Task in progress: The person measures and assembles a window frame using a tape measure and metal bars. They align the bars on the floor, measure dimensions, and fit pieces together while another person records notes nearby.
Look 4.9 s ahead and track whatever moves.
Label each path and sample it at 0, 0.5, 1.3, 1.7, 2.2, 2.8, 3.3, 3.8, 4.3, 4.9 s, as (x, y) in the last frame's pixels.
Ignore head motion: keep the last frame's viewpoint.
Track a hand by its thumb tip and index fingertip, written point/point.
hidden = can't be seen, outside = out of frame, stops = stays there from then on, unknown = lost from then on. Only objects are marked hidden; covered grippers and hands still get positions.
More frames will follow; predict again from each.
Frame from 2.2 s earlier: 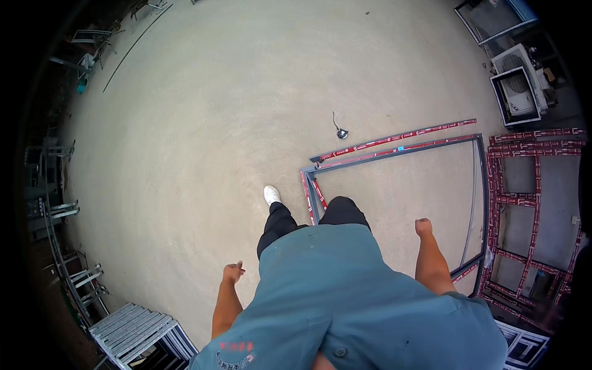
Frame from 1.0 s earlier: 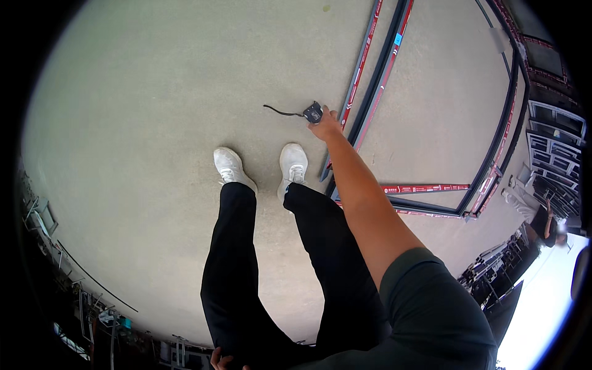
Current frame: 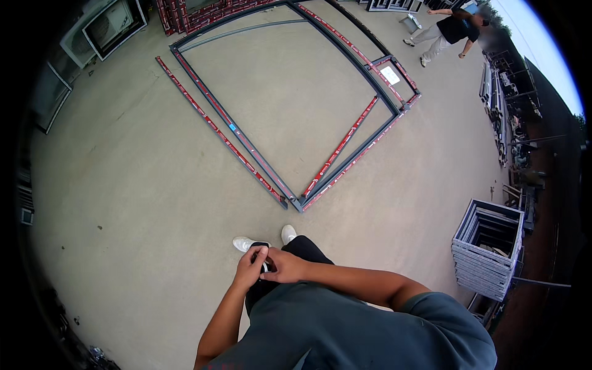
black and white tape measure: (263, 259) (293, 291) (289, 241) (274, 220) (276, 212) (280, 223) (281, 219) (281, 217) (282, 217) (277, 222)
left hand: (265, 250)/(266, 249) (302, 277)/(297, 271) (285, 240)/(284, 248) (262, 227)/(260, 232) (268, 212)/(267, 218) (276, 220)/(275, 226) (276, 217)/(275, 223) (275, 217)/(274, 223) (275, 216)/(274, 222) (282, 211)/(280, 220)
right hand: (265, 275)/(261, 258) (364, 230)/(369, 227) (363, 175)/(357, 181) (347, 160)/(344, 163) (339, 145)/(336, 147) (346, 148)/(343, 151) stops

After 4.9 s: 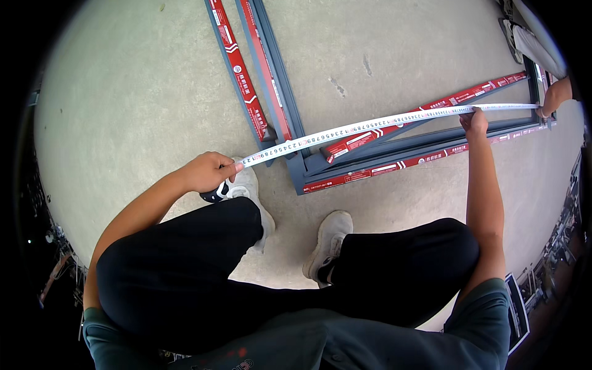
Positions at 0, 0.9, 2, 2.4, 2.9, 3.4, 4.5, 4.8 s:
black and white tape measure: (215, 190) (207, 189) (212, 188) (216, 185) (218, 185) (224, 187) (251, 167) (252, 167)
left hand: (242, 168)/(228, 185) (229, 167)/(220, 181) (233, 164)/(225, 179) (238, 161)/(229, 178) (246, 160)/(230, 179) (253, 163)/(235, 182) (255, 154)/(255, 161) (255, 152)/(258, 160)
right hand: (475, 107)/(467, 107) (464, 116)/(456, 118) (424, 155)/(418, 150) (448, 143)/(447, 139) (466, 133)/(470, 127) (351, 131)/(357, 131) (347, 126)/(354, 127) (346, 126)/(353, 126)

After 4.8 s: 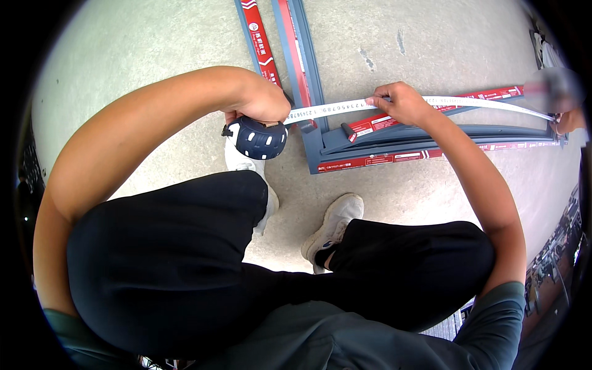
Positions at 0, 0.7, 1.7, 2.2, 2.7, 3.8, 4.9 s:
black and white tape measure: (260, 138) (262, 137) (263, 138) (254, 140) (230, 138) (245, 136) (430, 84)
left hand: (267, 120)/(268, 130) (268, 120)/(272, 128) (268, 121)/(268, 131) (271, 124)/(264, 133) (261, 124)/(236, 130) (275, 113)/(266, 133) (454, 18)/(445, 56)
right hand: (370, 102)/(376, 103) (369, 100)/(376, 104) (369, 101)/(375, 104) (368, 102)/(374, 105) (363, 101)/(370, 102) (375, 81)/(377, 78) (469, 43)/(426, 21)

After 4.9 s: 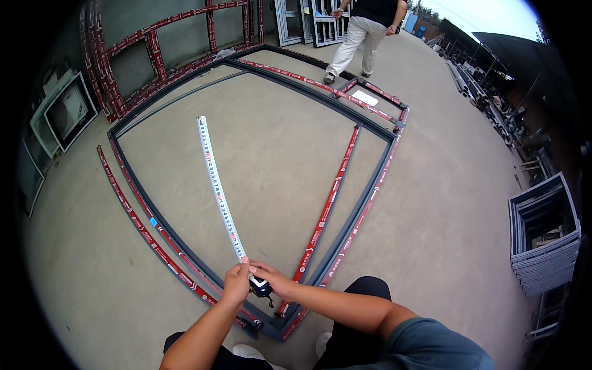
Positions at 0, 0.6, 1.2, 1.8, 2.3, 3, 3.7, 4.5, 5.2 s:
black and white tape measure: (260, 286) (270, 278) (265, 279) (267, 278) (268, 278) (261, 280) (382, 291) (391, 291) (372, 312)
left hand: (245, 259)/(258, 269) (255, 246)/(266, 259) (253, 249)/(263, 261) (257, 250)/(266, 260) (256, 250)/(265, 261) (248, 248)/(257, 261) (162, 202)/(180, 208) (221, 220)/(231, 233) (244, 222)/(253, 234)
right hand: (252, 266)/(244, 264) (262, 261)/(256, 255) (256, 263)/(251, 260) (258, 262)/(253, 258) (258, 263)/(253, 260) (254, 267)/(249, 263) (371, 270)/(383, 274) (367, 280)/(372, 279) (359, 300)/(363, 303)

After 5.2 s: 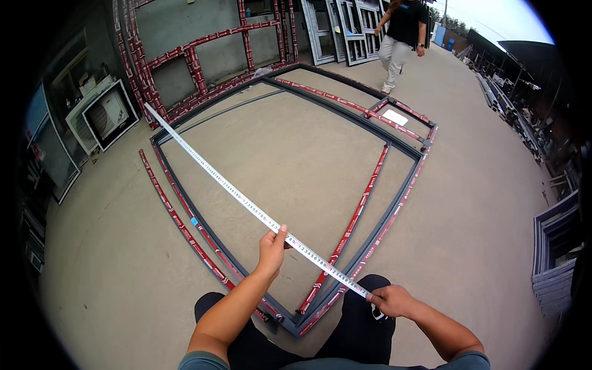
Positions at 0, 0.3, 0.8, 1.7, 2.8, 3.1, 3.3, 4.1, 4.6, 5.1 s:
black and white tape measure: (379, 310) (383, 326) (418, 345) (379, 346) (373, 350) (385, 352) (402, 362) (399, 298) (383, 312) (363, 314)
left hand: (281, 224)/(287, 235) (287, 223)/(292, 234) (258, 198)/(264, 208) (234, 212)/(239, 216) (233, 213)/(238, 216) (240, 221)/(242, 225) (241, 231)/(244, 233) (278, 283)/(279, 283) (300, 305)/(299, 305) (296, 311)/(294, 312)
right hand: (370, 298)/(374, 303) (372, 310)/(374, 317) (416, 338)/(415, 343) (382, 344)/(384, 350) (375, 347)/(376, 354) (383, 343)/(385, 349) (398, 347)/(403, 352) (373, 294)/(382, 294) (363, 306)/(368, 306) (343, 307)/(348, 306)

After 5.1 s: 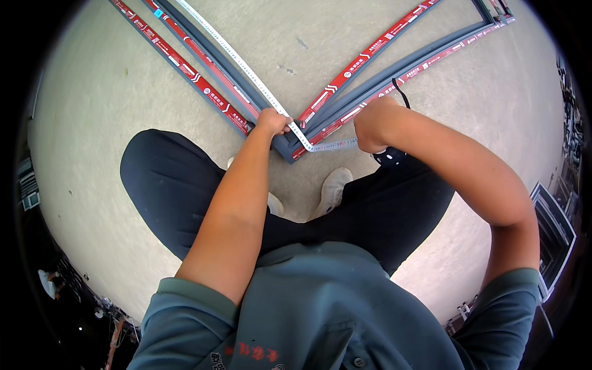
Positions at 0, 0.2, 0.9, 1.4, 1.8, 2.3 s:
black and white tape measure: (388, 154) (391, 151) (389, 153) (376, 155) (367, 155) (367, 156)
right hand: (373, 138)/(379, 136) (378, 134)/(375, 132) (369, 133)/(374, 131) (368, 137)/(366, 134) stops

